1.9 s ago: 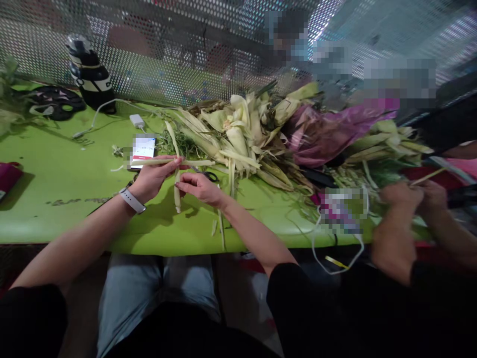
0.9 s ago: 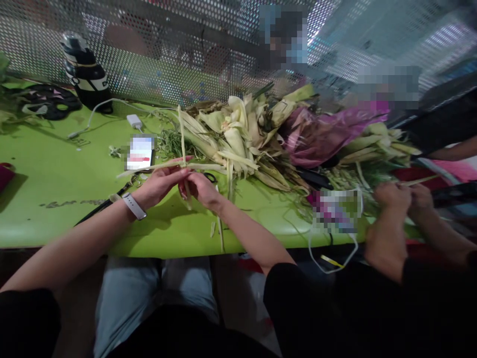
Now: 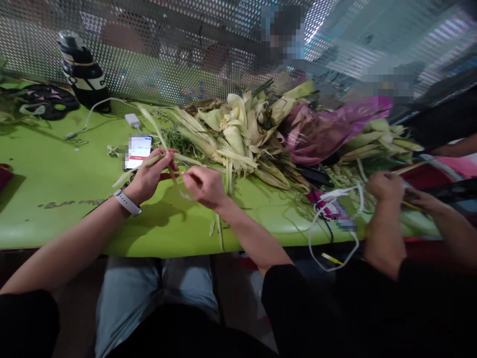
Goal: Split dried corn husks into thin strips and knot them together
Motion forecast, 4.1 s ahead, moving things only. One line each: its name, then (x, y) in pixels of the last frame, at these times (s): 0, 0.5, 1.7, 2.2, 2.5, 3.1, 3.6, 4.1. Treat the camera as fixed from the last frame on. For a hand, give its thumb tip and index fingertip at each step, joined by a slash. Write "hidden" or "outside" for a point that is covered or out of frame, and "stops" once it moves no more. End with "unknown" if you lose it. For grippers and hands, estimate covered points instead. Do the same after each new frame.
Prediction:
knotted corn husk strips: (168, 159) (190, 167) (179, 169) (183, 168) (186, 168) (191, 180) (193, 194) (190, 186)
left hand: (176, 159)/(181, 157) (191, 172)/(187, 188) (181, 160)/(177, 167) (184, 170)/(186, 163) (188, 175)/(187, 165) (192, 187)/(192, 184) (196, 196)/(198, 202) (194, 186)/(194, 195)
right hand: (183, 174)/(186, 182) (191, 157)/(188, 160) (175, 182)/(179, 179) (183, 175)/(181, 171) (191, 161)/(190, 168) (206, 151)/(201, 145) (204, 150)/(183, 171) (197, 157)/(192, 166)

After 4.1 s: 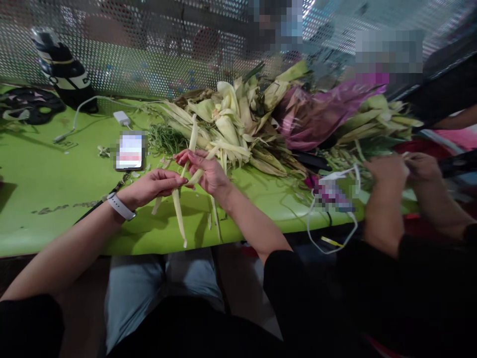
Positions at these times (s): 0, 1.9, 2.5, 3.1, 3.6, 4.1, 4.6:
knotted corn husk strips: (181, 182) (184, 166) (173, 160) (178, 161) (181, 162) (180, 162) (181, 166)
left hand: (185, 181)/(187, 191) (179, 173)/(183, 174) (174, 162)/(173, 168) (177, 167)/(177, 171) (181, 173)/(179, 174) (179, 173)/(181, 174) (179, 169)/(182, 172)
right hand: (185, 152)/(182, 162) (187, 143)/(184, 170) (174, 168)/(167, 159) (179, 158)/(178, 163) (177, 159)/(173, 164) (176, 160)/(172, 160) (195, 137)/(190, 162)

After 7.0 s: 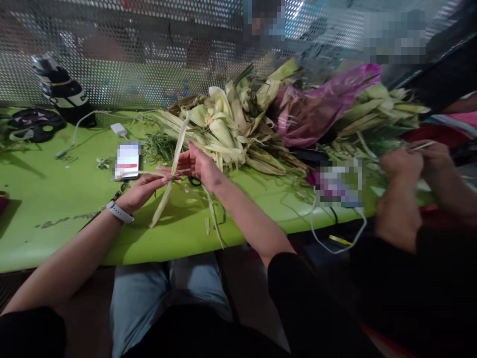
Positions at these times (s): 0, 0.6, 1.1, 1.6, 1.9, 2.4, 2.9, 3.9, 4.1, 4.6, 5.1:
knotted corn husk strips: (172, 177) (172, 170) (173, 172) (171, 174) (149, 158) (150, 159) (150, 159) (160, 164) (160, 163) (155, 165) (158, 168)
left hand: (168, 181)/(176, 181) (167, 171)/(170, 171) (172, 178)/(175, 173) (170, 174)/(169, 182) (153, 158)/(156, 157) (154, 159)/(156, 157) (155, 161)/(155, 158) (167, 172)/(164, 164) (166, 171)/(165, 165) (157, 165)/(153, 159) (161, 172)/(160, 169)
right hand: (189, 140)/(178, 161) (176, 157)/(179, 159) (177, 157)/(181, 161) (176, 158)/(181, 162) (204, 139)/(199, 142) (147, 205)/(152, 196) (166, 171)/(170, 173) (173, 162)/(180, 168) (172, 162)/(179, 168) (166, 175)/(171, 172) (173, 180)/(171, 182)

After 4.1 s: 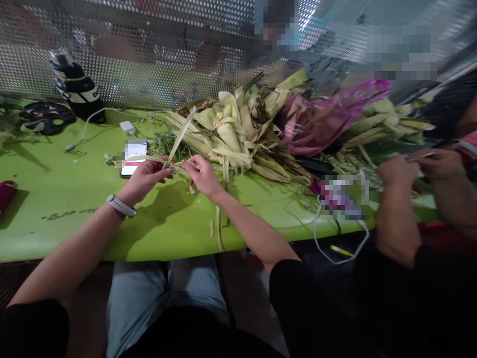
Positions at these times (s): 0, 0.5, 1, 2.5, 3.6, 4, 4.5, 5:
knotted corn husk strips: (169, 162) (163, 163) (166, 167) (167, 167) (176, 177) (170, 165) stops
left hand: (175, 171)/(173, 164) (165, 164)/(161, 158) (169, 171)/(167, 168) (167, 167)/(163, 164) (183, 183)/(178, 176) (173, 169)/(167, 168) (176, 177)/(165, 171) (177, 177)/(165, 170)
right hand: (181, 161)/(187, 168) (174, 174)/(178, 171) (180, 179)/(178, 182) (190, 182)/(187, 175) (186, 159)/(187, 167) (184, 170)/(187, 166) (182, 171)/(183, 173) (175, 175)/(174, 173)

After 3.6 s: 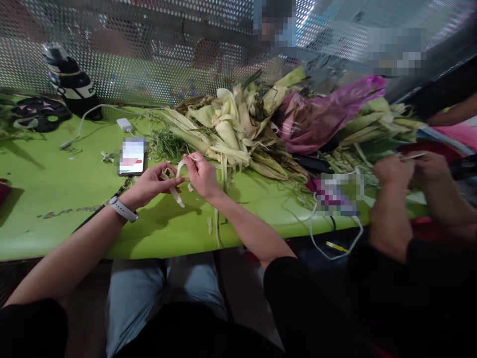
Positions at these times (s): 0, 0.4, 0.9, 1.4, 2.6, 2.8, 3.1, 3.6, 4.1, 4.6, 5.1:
knotted corn husk strips: (174, 175) (168, 163) (171, 166) (168, 167) (175, 165) (170, 158) (172, 161) (170, 165) (172, 167) (172, 171) (175, 167)
left hand: (182, 181)/(176, 174) (171, 167)/(165, 166) (174, 175)/(163, 169) (175, 175)/(162, 168) (180, 178)/(170, 169) (174, 168)/(162, 165) (176, 172)/(166, 167) (167, 158)/(165, 168) (162, 156)/(161, 169) (168, 164)/(166, 172) (161, 156)/(162, 167)
right hand: (184, 157)/(185, 165) (182, 167)/(185, 164) (180, 169)/(181, 171) (173, 173)/(172, 171) (178, 166)/(179, 158) (184, 157)/(186, 156) (178, 164)/(182, 167) (178, 161)/(182, 169) (198, 144)/(193, 160) (176, 159)/(177, 174) (184, 160)/(174, 158)

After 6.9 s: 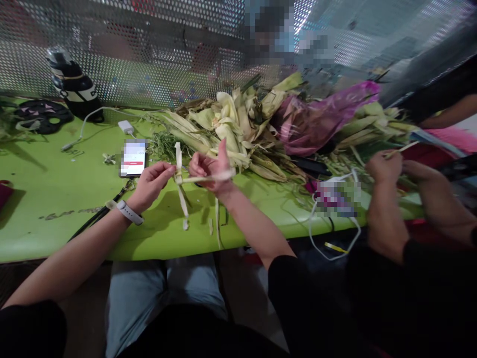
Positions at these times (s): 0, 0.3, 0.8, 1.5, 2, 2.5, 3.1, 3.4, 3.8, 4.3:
knotted corn husk strips: (179, 178) (181, 185) (185, 190) (177, 171) (176, 171) (168, 169) (168, 164) stops
left hand: (175, 169)/(175, 176) (182, 177)/(178, 189) (188, 188)/(176, 200) (178, 173)/(177, 178) (178, 172)/(178, 175) (174, 164)/(174, 167) (162, 157)/(168, 160) (165, 156)/(172, 163) (167, 160)/(169, 166) (170, 162)/(173, 169)
right hand: (216, 141)/(194, 167) (178, 164)/(187, 181) (178, 164)/(188, 178) (184, 170)/(191, 176) (200, 147)/(207, 163) (165, 186)/(170, 196) (177, 169)/(180, 183) (176, 171)/(178, 171) (177, 173)/(178, 175) (183, 168)/(181, 168)

